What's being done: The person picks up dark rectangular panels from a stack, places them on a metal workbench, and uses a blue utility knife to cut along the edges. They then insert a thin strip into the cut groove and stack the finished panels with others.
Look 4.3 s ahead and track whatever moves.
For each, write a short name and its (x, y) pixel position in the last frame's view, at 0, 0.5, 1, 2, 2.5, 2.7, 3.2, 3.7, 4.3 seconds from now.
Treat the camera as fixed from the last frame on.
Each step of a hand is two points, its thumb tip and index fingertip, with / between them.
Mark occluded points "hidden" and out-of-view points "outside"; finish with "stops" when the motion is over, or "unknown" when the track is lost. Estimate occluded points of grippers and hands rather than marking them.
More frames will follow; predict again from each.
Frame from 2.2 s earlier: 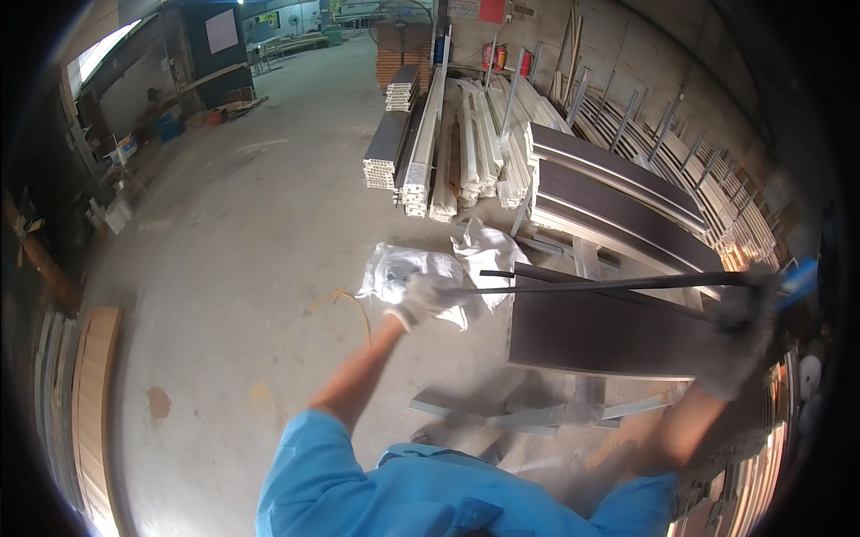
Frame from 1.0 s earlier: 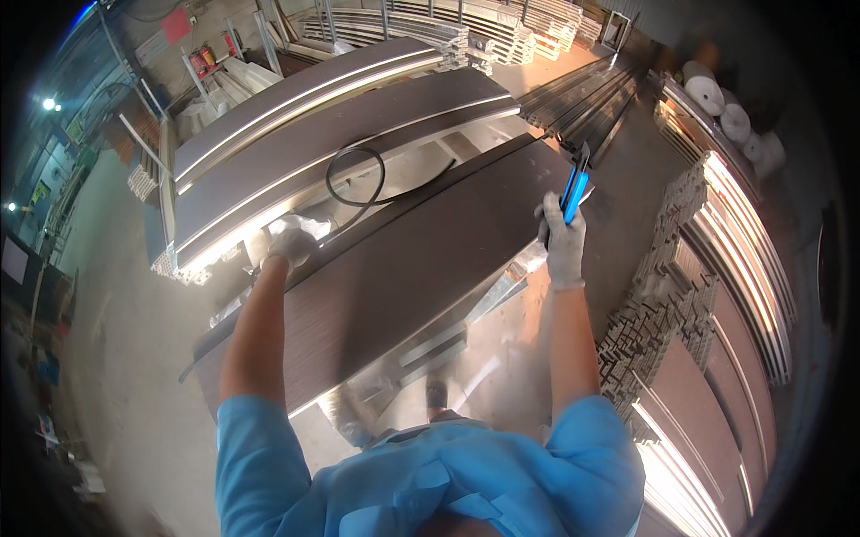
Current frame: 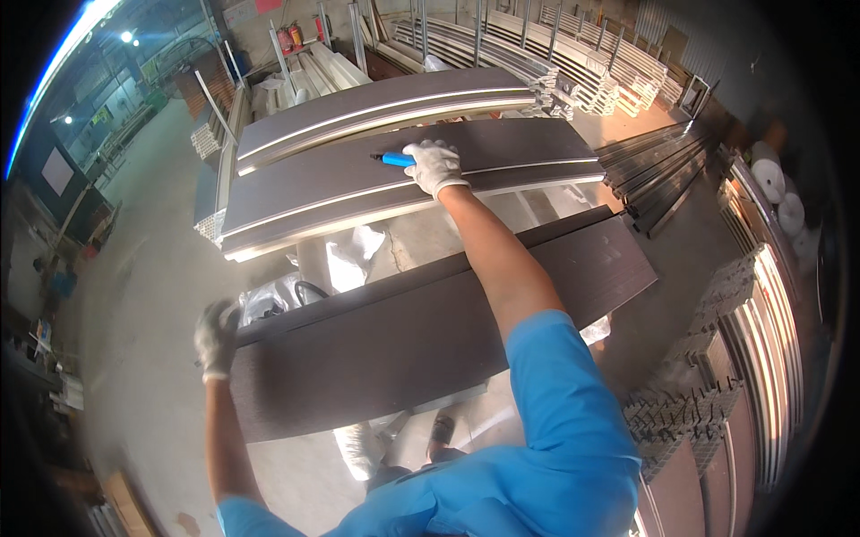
blue utility knife: (400, 160) (418, 164) (418, 164) hidden hidden hidden hidden hidden hidden
dark brown rectangular panel: (437, 329) (441, 326) (493, 310) (646, 483) (655, 492) (653, 495) (650, 505) (644, 503) (641, 520)
left hand: (237, 314)/(227, 303) (202, 358)/(229, 360) (252, 321)/(262, 316) (601, 387)/(587, 380) (663, 390)/(648, 384) (662, 389)/(649, 380) (663, 417)/(652, 403) (697, 435)/(687, 419) (686, 466)/(671, 464)
right hand: (408, 172)/(410, 154) (585, 323)/(591, 318) (548, 356)/(559, 333) outside outside/(669, 536) outside outside outside outside

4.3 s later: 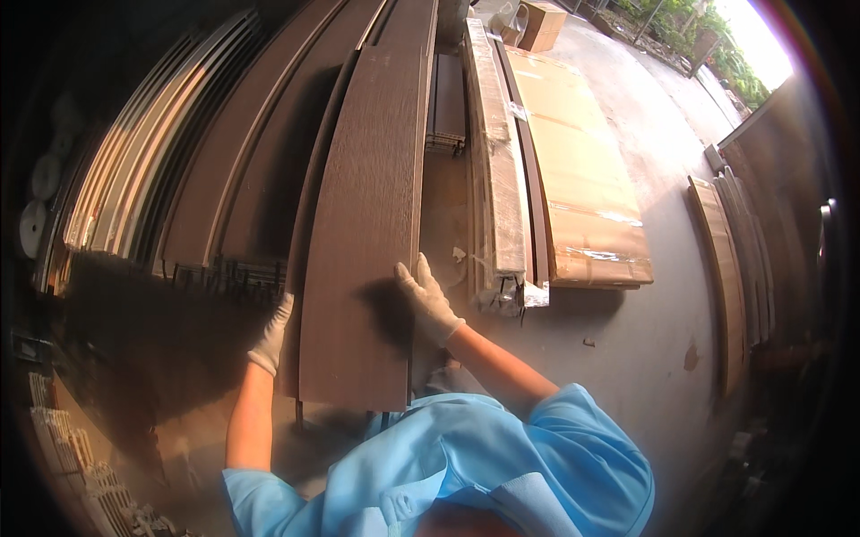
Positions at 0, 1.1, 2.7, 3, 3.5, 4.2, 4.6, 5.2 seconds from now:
dark brown rectangular panel: (363, 215) (363, 200) (417, 237) (470, 229) (482, 214) (488, 163) (523, 156) (542, 153)
left hand: (286, 296)/(297, 294) (307, 161)/(304, 166) (376, 325)/(388, 317) (450, 337)/(457, 330) (459, 266)/(461, 272) (431, 149)/(435, 147) (486, 146)/(488, 147) (508, 146)/(509, 150)
right hand: (399, 263)/(423, 256) (406, 170)/(424, 181) (514, 286)/(478, 299) (556, 305)/(530, 309) (576, 294)/(551, 297) (607, 292)/(591, 290) (617, 311)/(606, 310) (618, 276)/(611, 281)

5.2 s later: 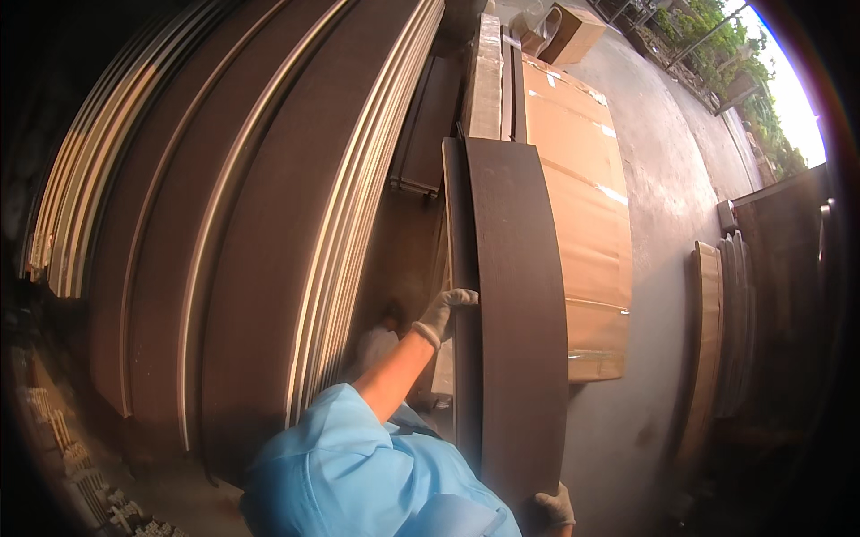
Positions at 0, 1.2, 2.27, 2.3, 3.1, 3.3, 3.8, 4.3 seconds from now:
dark brown rectangular panel: (513, 309) (434, 198) (428, 210) (428, 211) (414, 226) (417, 217) (417, 198) (422, 178)
left hand: (465, 297)/(465, 299) (412, 168)/(412, 179) (411, 174)/(398, 190) (411, 174)/(398, 191) (380, 255)/(373, 269) (380, 250)/(372, 264) (381, 252)/(371, 268) (374, 262)/(377, 284)
right hand: (534, 497)/(536, 476) (452, 309)/(460, 311) (434, 300)/(440, 304) (434, 300)/(440, 305) (415, 300)/(420, 315) (418, 290)/(426, 297) (422, 253)/(426, 260) (431, 276)/(424, 288)

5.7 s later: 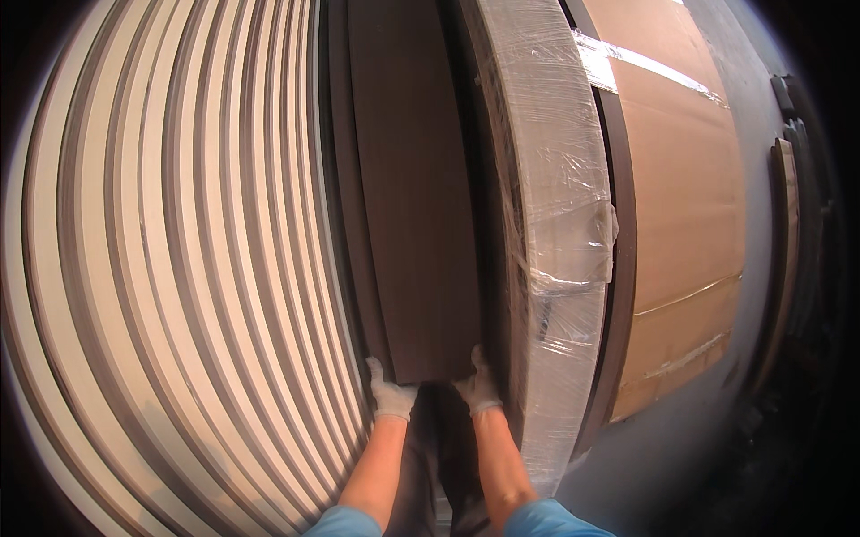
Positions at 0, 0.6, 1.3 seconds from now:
dark brown rectangular panel: (410, 168) (389, 55) (384, 39)
left hand: (365, 355)/(388, 344) (338, 174)/(356, 178) (339, 160)/(354, 166)
right hand: (475, 344)/(471, 337) (445, 143)/(437, 156) (416, 38)/(448, 52)

